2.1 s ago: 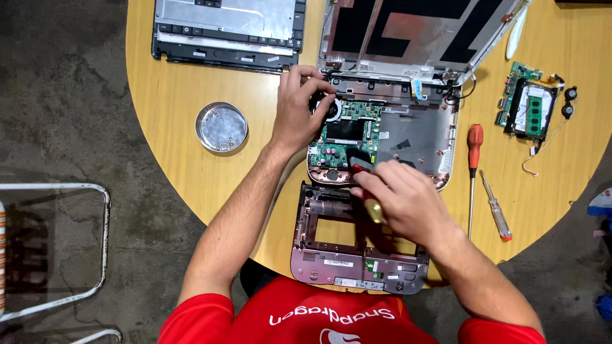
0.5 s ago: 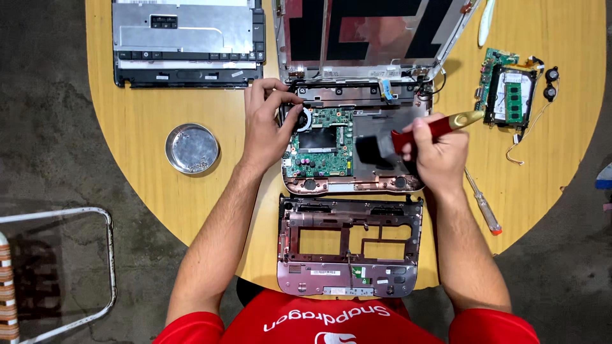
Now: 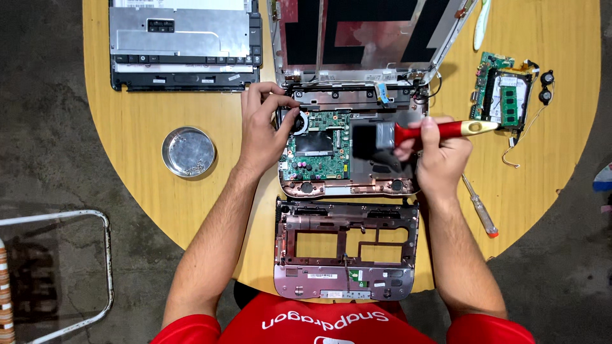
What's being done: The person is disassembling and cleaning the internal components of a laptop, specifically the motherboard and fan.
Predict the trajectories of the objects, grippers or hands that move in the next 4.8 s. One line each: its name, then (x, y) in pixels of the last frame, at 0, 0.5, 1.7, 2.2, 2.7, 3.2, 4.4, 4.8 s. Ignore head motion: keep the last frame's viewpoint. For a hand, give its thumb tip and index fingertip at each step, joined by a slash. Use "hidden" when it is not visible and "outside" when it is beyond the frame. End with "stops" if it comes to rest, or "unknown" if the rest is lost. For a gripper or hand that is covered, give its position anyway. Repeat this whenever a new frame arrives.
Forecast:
red-handled paintbrush with black bristles: (421, 134) (412, 125) (412, 134) (428, 121) (458, 126) (475, 130) (356, 156) (349, 147)
right hand: (424, 118)/(408, 126) (416, 118)/(402, 124) (411, 122)/(399, 131) (429, 111)/(476, 96) (472, 111)/(496, 115) (503, 126)/(478, 120) (348, 159)/(344, 143) (341, 151)/(339, 138)

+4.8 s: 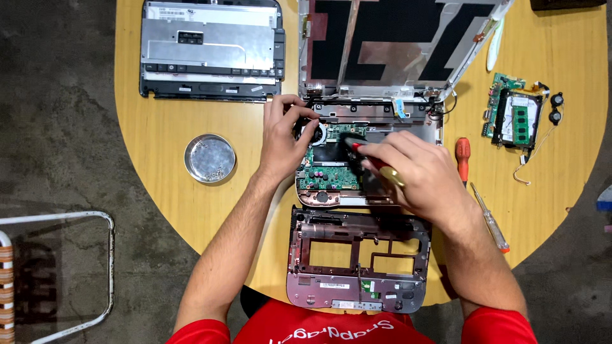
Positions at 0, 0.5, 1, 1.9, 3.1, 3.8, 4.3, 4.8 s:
red-handled paintbrush with black bristles: (371, 160) (367, 150) (363, 149) (397, 121) (392, 114) (411, 117) (362, 167) (361, 172)
right hand: (363, 164)/(361, 151) (360, 155)/(356, 144) (356, 157)/(351, 147) (380, 122)/(386, 118) (381, 111)/(382, 111) (398, 112)/(400, 111) (350, 159)/(350, 163) (345, 164)/(346, 168)

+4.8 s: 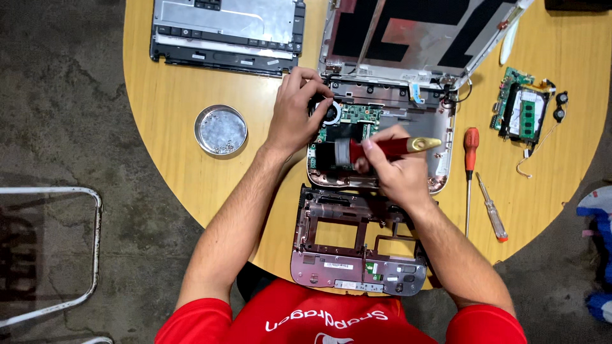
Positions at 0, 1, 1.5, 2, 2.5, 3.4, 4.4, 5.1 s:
red-handled paintbrush with black bristles: (377, 150) (359, 198) (358, 191) (369, 181) (381, 186) (391, 171) (404, 170) (425, 154)
right hand: (362, 141)/(361, 146) (355, 209)/(347, 190) (355, 196)/(350, 184) (364, 186)/(360, 178) (376, 190)/(371, 183) (386, 177)/(383, 169) (399, 176)/(394, 170) (414, 155)/(409, 148)

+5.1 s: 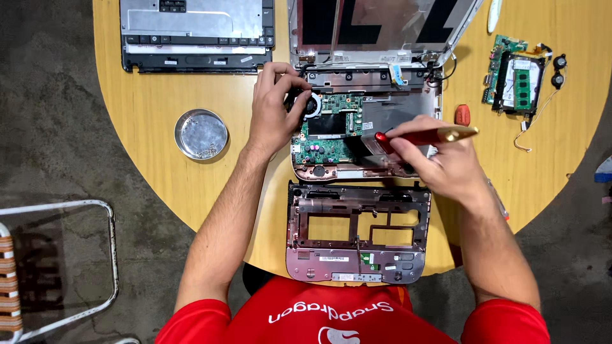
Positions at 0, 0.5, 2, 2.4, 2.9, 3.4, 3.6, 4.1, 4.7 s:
red-handled paintbrush with black bristles: (407, 140) (419, 120) (430, 108) (432, 108) (418, 112) (427, 120) (426, 129) (427, 131) (423, 138)
left hand: (307, 90)/(306, 86) (307, 90)/(305, 86) (307, 91)/(306, 88) (307, 92)/(306, 88) (307, 92)/(306, 88) (324, 102)/(325, 95) (344, 109)/(341, 109) (349, 111)/(343, 110) (344, 105)/(346, 97)
right hand: (395, 142)/(390, 135) (409, 113)/(416, 115) (420, 100)/(423, 100) (419, 100)/(422, 101) (409, 111)/(411, 103) (412, 123)/(411, 112) (415, 130)/(416, 120) (418, 130)/(417, 122) (412, 140)/(412, 129)

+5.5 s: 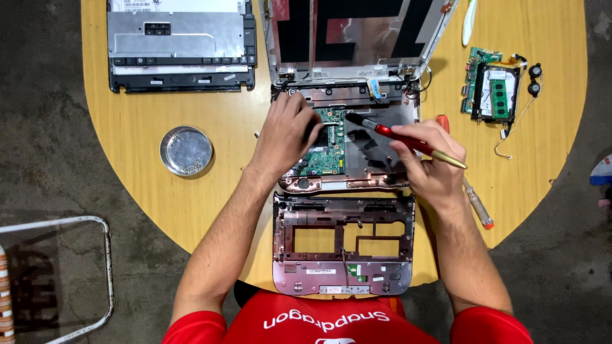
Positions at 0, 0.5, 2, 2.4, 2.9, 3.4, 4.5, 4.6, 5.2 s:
red-handled paintbrush with black bristles: (404, 139) (383, 145) (351, 130) (351, 127) (353, 119) (357, 121) (335, 116) (340, 114) (381, 122)
left hand: (319, 126)/(312, 124) (319, 122)/(314, 121) (281, 102)/(269, 75) (281, 105)/(269, 76) (280, 105)/(269, 76) (281, 105)/(268, 75) (284, 99)/(269, 79) (285, 103)/(272, 88) (283, 104)/(276, 92)
right hand: (392, 138)/(395, 130) (368, 146)/(367, 136) (349, 138)/(346, 127) (354, 135)/(350, 126) (354, 121)/(360, 123) (354, 126)/(351, 122) (331, 124)/(327, 114) (338, 123)/(336, 115) (373, 128)/(372, 120)

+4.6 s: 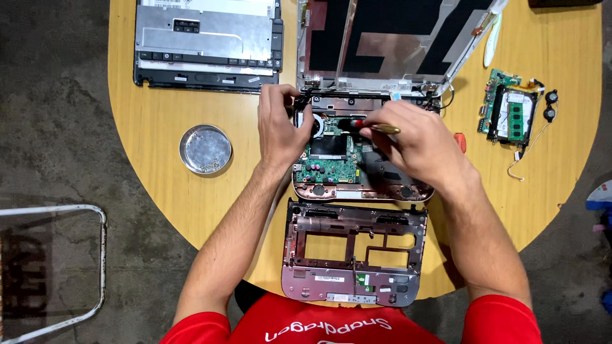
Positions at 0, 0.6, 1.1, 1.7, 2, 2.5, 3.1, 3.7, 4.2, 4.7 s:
red-handled paintbrush with black bristles: (367, 125) (405, 136) (459, 114) (461, 137) (454, 138) (454, 138) (449, 137) (424, 124) (419, 122) (417, 122)
left hand: (308, 108)/(298, 93) (305, 110)/(300, 98) (346, 122)/(350, 124) (362, 130)/(361, 131) (364, 129)/(364, 131) (359, 126)/(361, 131) (355, 122)/(355, 124) (328, 123)/(332, 115) (325, 128)/(330, 119) (326, 128)/(330, 120)
right hand: (364, 133)/(362, 125) (396, 141)/(396, 133) (451, 102)/(452, 104) (474, 125)/(466, 128) (468, 126)/(460, 129) (464, 127)/(456, 130) (456, 126)/(451, 130) (417, 112)/(417, 120) (412, 112)/(410, 121) (408, 112)/(407, 124)

